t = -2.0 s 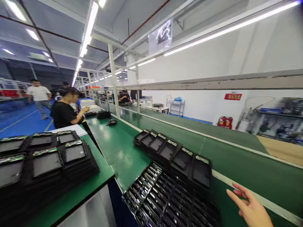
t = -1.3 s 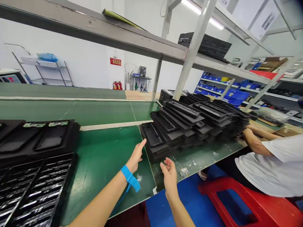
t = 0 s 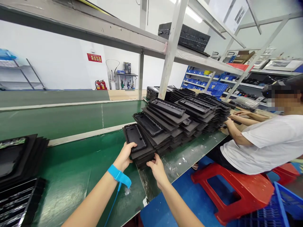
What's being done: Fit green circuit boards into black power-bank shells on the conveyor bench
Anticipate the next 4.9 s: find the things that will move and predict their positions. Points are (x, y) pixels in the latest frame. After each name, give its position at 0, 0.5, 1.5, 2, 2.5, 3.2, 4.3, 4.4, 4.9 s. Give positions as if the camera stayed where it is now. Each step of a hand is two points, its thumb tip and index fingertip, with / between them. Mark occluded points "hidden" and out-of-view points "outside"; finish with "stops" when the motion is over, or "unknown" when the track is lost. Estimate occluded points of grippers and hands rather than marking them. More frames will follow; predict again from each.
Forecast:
black power-bank shell: (135, 137) (127, 134) (104, 147) (75, 224) (77, 217) stops
dark gray foam sheet: (142, 150) (132, 148) (117, 159) outside (70, 195) stops
small stack of black shells and foam sheets: (142, 156) (131, 156) (118, 166) (121, 160) stops
left hand: (136, 141)/(136, 142) (127, 139)/(128, 140) (100, 153)/(102, 144) outside unknown
right hand: (150, 154)/(151, 152) (136, 153)/(138, 144) (121, 158)/(128, 144) (72, 225)/(83, 197) outside unknown

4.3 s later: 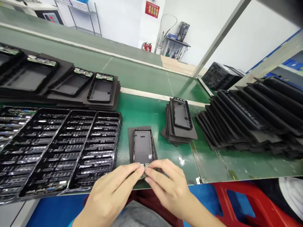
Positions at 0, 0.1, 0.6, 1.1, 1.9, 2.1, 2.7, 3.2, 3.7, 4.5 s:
black power-bank shell: (143, 151) (143, 151) (143, 151) (144, 154) (153, 183) (155, 188) (148, 197) (151, 205) (150, 208) (150, 208)
green circuit board: (144, 169) (145, 166) (146, 155) (151, 142) (148, 153) (148, 155) (144, 160) stops
left hand: (129, 183)/(145, 169) (130, 176)/(147, 164) (139, 159)/(146, 153) (136, 143)/(134, 145) (147, 164)/(151, 160) (146, 170)/(150, 166) (134, 160)/(150, 160) (137, 165)/(155, 159) (138, 165)/(160, 162) (134, 167)/(157, 167)
right hand: (150, 177)/(144, 171) (150, 171)/(144, 168) (152, 158)/(145, 156) (159, 146)/(155, 146) (157, 162)/(150, 157) (157, 163)/(149, 156) (156, 166)/(147, 168) (155, 167)/(147, 171) (152, 165)/(150, 174) (157, 170)/(150, 180)

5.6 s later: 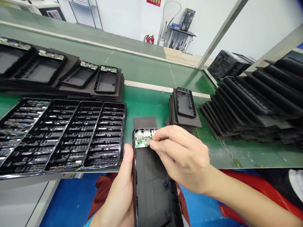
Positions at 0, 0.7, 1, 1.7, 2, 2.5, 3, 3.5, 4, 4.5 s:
green circuit board: (147, 139) (148, 139) (149, 141) (147, 139) (146, 138) (142, 135) (142, 132) (143, 133) (142, 135) (142, 137)
left hand: (138, 144)/(162, 145) (139, 146)/(171, 165) (139, 145)/(164, 150) (138, 144)/(166, 153) (135, 143)/(164, 152) (135, 141)/(161, 144) (136, 138)/(153, 132) (136, 139)/(154, 135) (136, 140)/(161, 140) (134, 142)/(154, 139)
right hand: (158, 144)/(152, 152) (158, 143)/(155, 152) (160, 146)/(151, 150) (161, 142)/(154, 153) (159, 140)/(151, 151) (159, 139)/(149, 152) (149, 137)/(145, 138) (153, 137)/(150, 148) (155, 138)/(150, 150) (151, 145)/(142, 142)

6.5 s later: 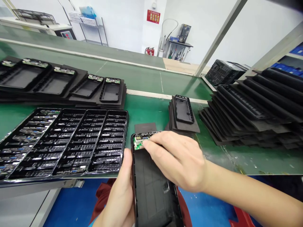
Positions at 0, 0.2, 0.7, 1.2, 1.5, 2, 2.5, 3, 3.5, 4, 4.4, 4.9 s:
black power-bank shell: (154, 183) (155, 183) (154, 184) (155, 186) (156, 185) (153, 185) (149, 188) (150, 192) (149, 187) (151, 186) (151, 187) (157, 189)
green circuit board: (144, 142) (145, 143) (146, 145) (148, 145) (148, 144) (145, 145) (143, 147) (145, 154) (145, 153) (145, 153) (145, 153) (150, 153)
left hand: (135, 151)/(151, 144) (137, 150)/(153, 146) (139, 152)/(154, 152) (141, 150)/(158, 149) (140, 150)/(158, 148) (134, 149)/(156, 154) (136, 151)/(140, 142) (141, 166)/(141, 146) (134, 161)/(129, 147) (138, 158)/(133, 145) (138, 157)/(133, 146) (146, 161)/(139, 135)
right hand: (154, 149)/(149, 153) (152, 146)/(147, 149) (153, 150)/(146, 150) (156, 149)/(149, 149) (157, 147)/(149, 150) (152, 148)/(146, 150) (149, 152)/(145, 159) (150, 160)/(145, 162) (156, 157)/(158, 145) (156, 158)/(156, 142) (154, 157)/(151, 151) (157, 156)/(153, 150)

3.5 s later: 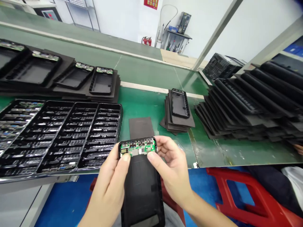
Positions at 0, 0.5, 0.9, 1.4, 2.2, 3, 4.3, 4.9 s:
black power-bank shell: (141, 183) (142, 183) (142, 183) (149, 185) (159, 198) (158, 198) (153, 196) (152, 187)
green circuit board: (137, 148) (138, 149) (138, 148) (143, 149) (154, 158) (150, 160) (147, 159) (148, 152)
left hand: (126, 156)/(121, 143) (130, 153)/(126, 140) (129, 153)/(126, 141) (138, 157)/(131, 130) (151, 166)/(154, 148) (154, 164)/(153, 150) (142, 164)/(141, 148) (136, 156)/(137, 142)
right hand: (149, 153)/(151, 141) (149, 153)/(150, 138) (147, 153)/(144, 146) (150, 152)/(146, 146) (160, 158)/(153, 152) (156, 158)/(151, 164) (156, 158)/(151, 156) (155, 152)/(150, 148)

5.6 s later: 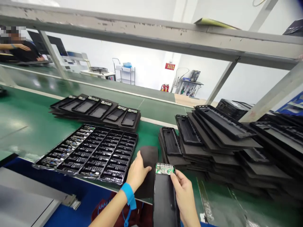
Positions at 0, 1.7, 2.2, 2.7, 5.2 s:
black power-bank shell: (165, 197) (129, 116) stops
green circuit board: (165, 169) (132, 108) stops
dark gray foam sheet: (148, 170) (129, 128) (127, 124) stops
small stack of black shells and foam sheets: (172, 154) (172, 154) (172, 154) (171, 152) (159, 140)
black power-bank shell: (171, 141) (171, 141) (171, 141) (171, 137) (148, 178)
dark gray foam sheet: (177, 160) (177, 160) (177, 160) (175, 155) (147, 206)
right hand: (169, 170)/(166, 168) (134, 109)/(137, 109) (164, 159)/(164, 156) (182, 165)/(181, 163) (155, 180)/(158, 178)

